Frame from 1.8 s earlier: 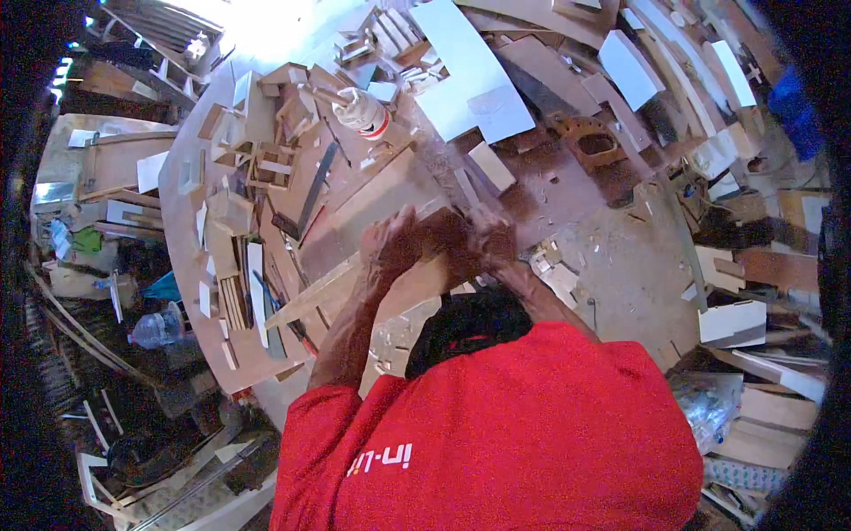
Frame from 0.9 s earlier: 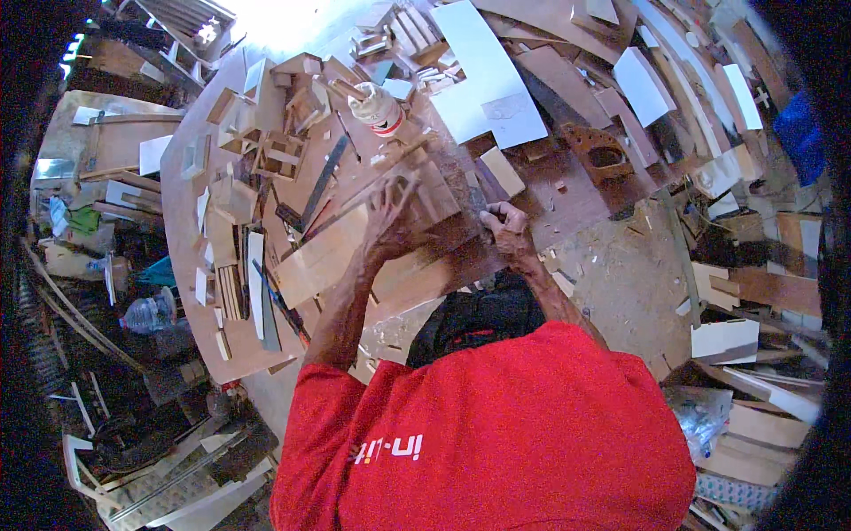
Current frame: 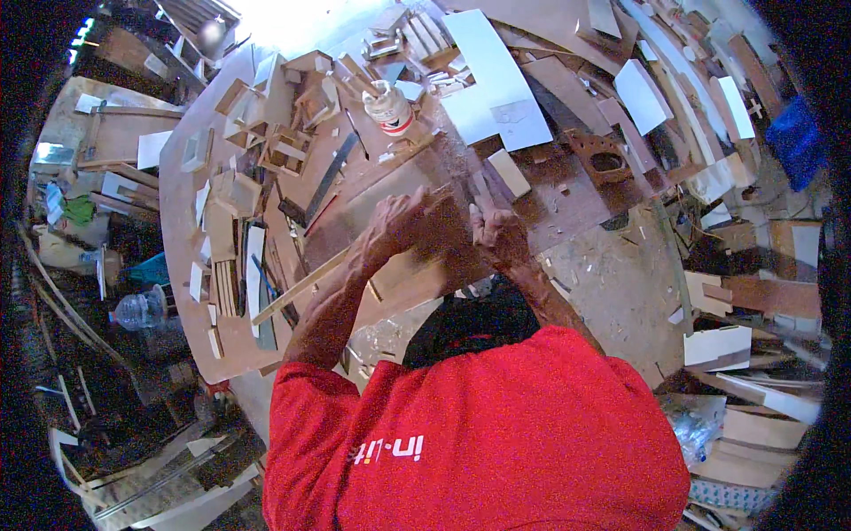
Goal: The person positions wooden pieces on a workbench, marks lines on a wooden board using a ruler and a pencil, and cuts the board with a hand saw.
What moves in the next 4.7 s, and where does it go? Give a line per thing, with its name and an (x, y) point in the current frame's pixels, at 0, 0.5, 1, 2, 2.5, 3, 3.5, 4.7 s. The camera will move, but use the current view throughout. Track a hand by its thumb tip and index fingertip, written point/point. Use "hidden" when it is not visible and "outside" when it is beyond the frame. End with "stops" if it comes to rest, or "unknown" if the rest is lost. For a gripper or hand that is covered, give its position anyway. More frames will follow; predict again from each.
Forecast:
small dark-bladed knife: (472, 198) (459, 203) stops
left hand: (418, 225)/(421, 195) (417, 210)/(412, 199) (423, 212)/(415, 199) (422, 207)/(411, 198) (427, 206)/(409, 198) (425, 206)/(412, 196) stops
right hand: (473, 209)/(478, 207) (463, 212)/(472, 217) (470, 218)/(472, 208) (453, 226)/(456, 216) (469, 230)/(469, 218) (461, 217)/(466, 211) stops

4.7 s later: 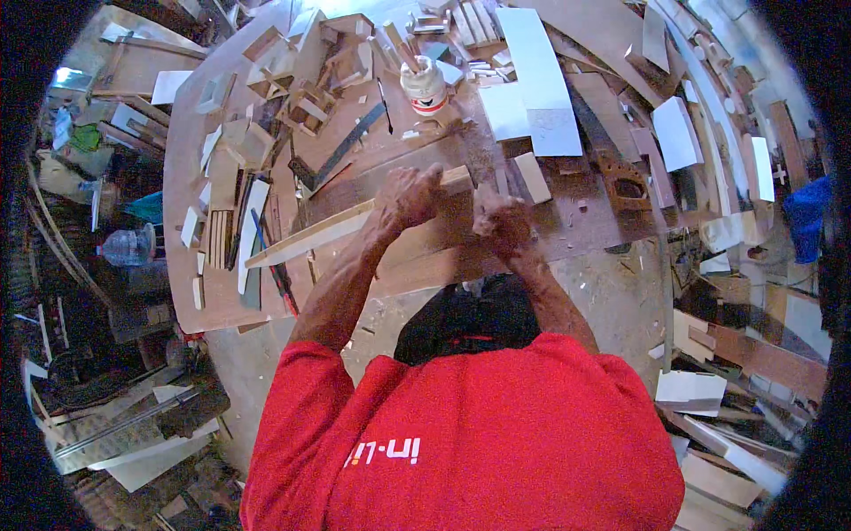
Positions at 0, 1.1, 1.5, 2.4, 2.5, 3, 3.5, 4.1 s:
right hand: (473, 209)/(478, 203) (485, 204)/(487, 190) (475, 199)/(476, 187) (471, 209)/(480, 190) (477, 209)/(483, 196) (477, 204)/(484, 191) stops

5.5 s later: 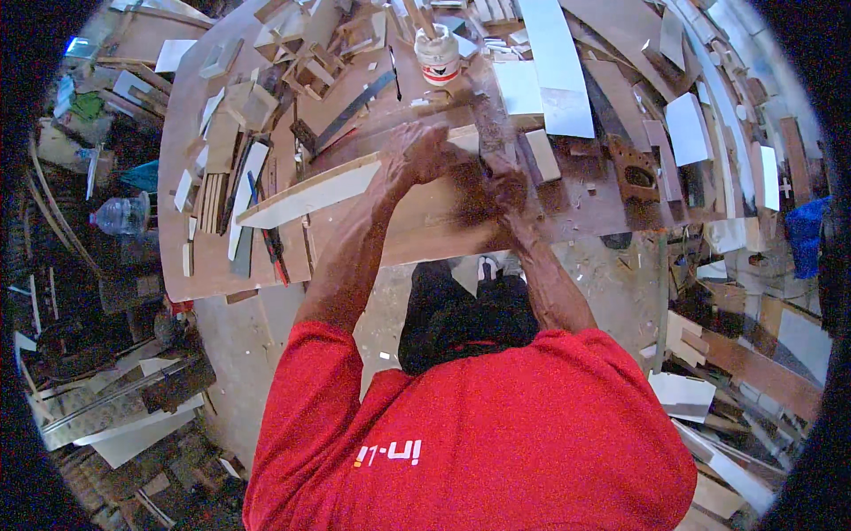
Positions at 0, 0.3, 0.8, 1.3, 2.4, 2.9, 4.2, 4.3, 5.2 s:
long light wooden board: (355, 181) (355, 179) (386, 209) (387, 211) (392, 199) (392, 199) (394, 190) stops
small dark-bladed knife: (485, 169) (490, 183) (585, 188) (584, 191) hidden (588, 190) stops
long white panel: (558, 64) (558, 64) (558, 64) (558, 64) (558, 52) (581, 49) (591, 59) stops
white square block: (519, 89) (519, 89) (519, 89) (519, 89) (519, 89) (519, 89) (534, 122) (536, 124) (520, 144)
left hand: (448, 161)/(436, 145) (449, 159)/(438, 141) (463, 211)/(450, 179) (452, 209)/(440, 168) (461, 212)/(452, 158) (459, 210)/(456, 158) (464, 199)/(458, 145) (465, 195)/(456, 140) (452, 190)/(447, 136)
right hand: (485, 176)/(481, 159) (493, 184)/(492, 170) (583, 190)/(588, 181) (584, 179)/(596, 167) (537, 122)/(577, 94) (595, 118)/(619, 85) (539, 135)/(552, 126) (539, 144)/(554, 135) (516, 170)/(534, 162)

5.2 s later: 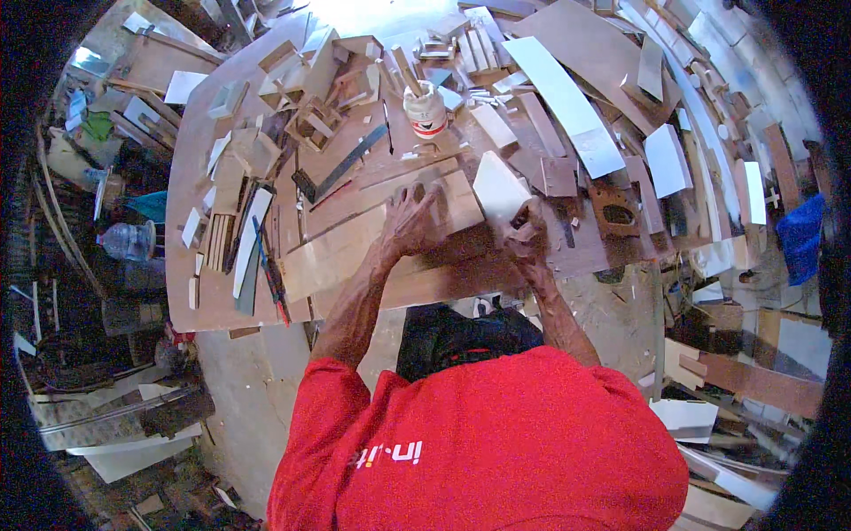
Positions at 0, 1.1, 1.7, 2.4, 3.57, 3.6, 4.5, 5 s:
white square block: (504, 191) (491, 175) (489, 177) (481, 178) (519, 172) (523, 173) (515, 159) (513, 163)
left hand: (441, 238)/(435, 187) (439, 234)/(439, 187) (441, 236)/(440, 188) (442, 241)/(435, 185) (442, 235)/(438, 189) (445, 236)/(442, 191) (455, 237)/(461, 202) (448, 243)/(420, 192)
right hand: (500, 217)/(517, 208) (488, 200)/(500, 212) (481, 204)/(495, 201) (474, 208)/(495, 206) (499, 207)/(510, 203) (503, 204)/(515, 200) (510, 170)/(508, 190) (465, 208)/(485, 205)

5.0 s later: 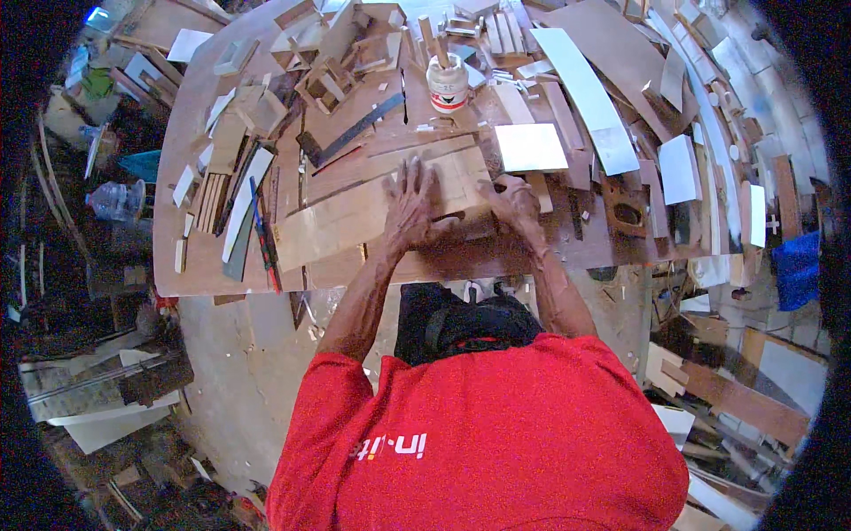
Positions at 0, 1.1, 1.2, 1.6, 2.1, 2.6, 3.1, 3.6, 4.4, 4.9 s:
small dark-bladed knife: (576, 222) (574, 219) (570, 217) (568, 221) (533, 239) (501, 214) (502, 223) (501, 234) (492, 239) (499, 220)
left hand: (455, 221)/(432, 166) (472, 223)/(483, 197) (475, 224)/(482, 193) (460, 214)/(444, 178) (446, 203)/(439, 180) (443, 194)/(429, 186) stops
right hand: (476, 187)/(495, 187) (571, 231)/(580, 229) (569, 230)/(578, 227) (572, 232)/(580, 230) (534, 238)/(538, 233) (512, 227)/(507, 214) (514, 235)/(506, 216) (513, 243)/(505, 226) (509, 244)/(500, 231) (504, 239)/(499, 227)

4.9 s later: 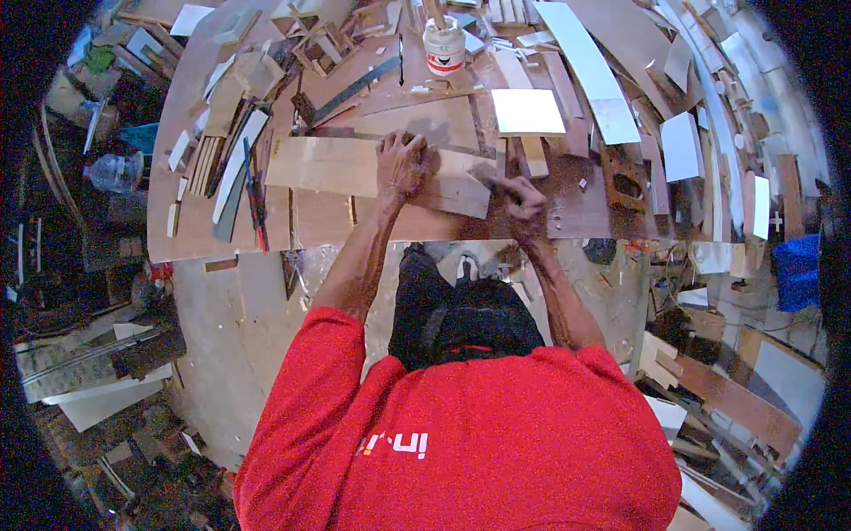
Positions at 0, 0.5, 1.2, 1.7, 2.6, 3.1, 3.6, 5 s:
small dark-bladed knife: (492, 181) (475, 216) (498, 174) (481, 236) (492, 179) (472, 179) (502, 188) hidden
left hand: (432, 151)/(422, 147) (433, 151)/(423, 144) (430, 151)/(423, 147) (430, 151)/(420, 147) (422, 197)/(416, 144) (419, 192)/(410, 138) (418, 191)/(413, 138) (429, 195)/(417, 132)
right hand: (497, 202)/(492, 189) (499, 219)/(484, 203) (512, 191)/(502, 175) (508, 236)/(495, 222) (503, 189)/(503, 177) (480, 187)/(480, 178) (503, 194)/(503, 184) (523, 135)/(568, 115)

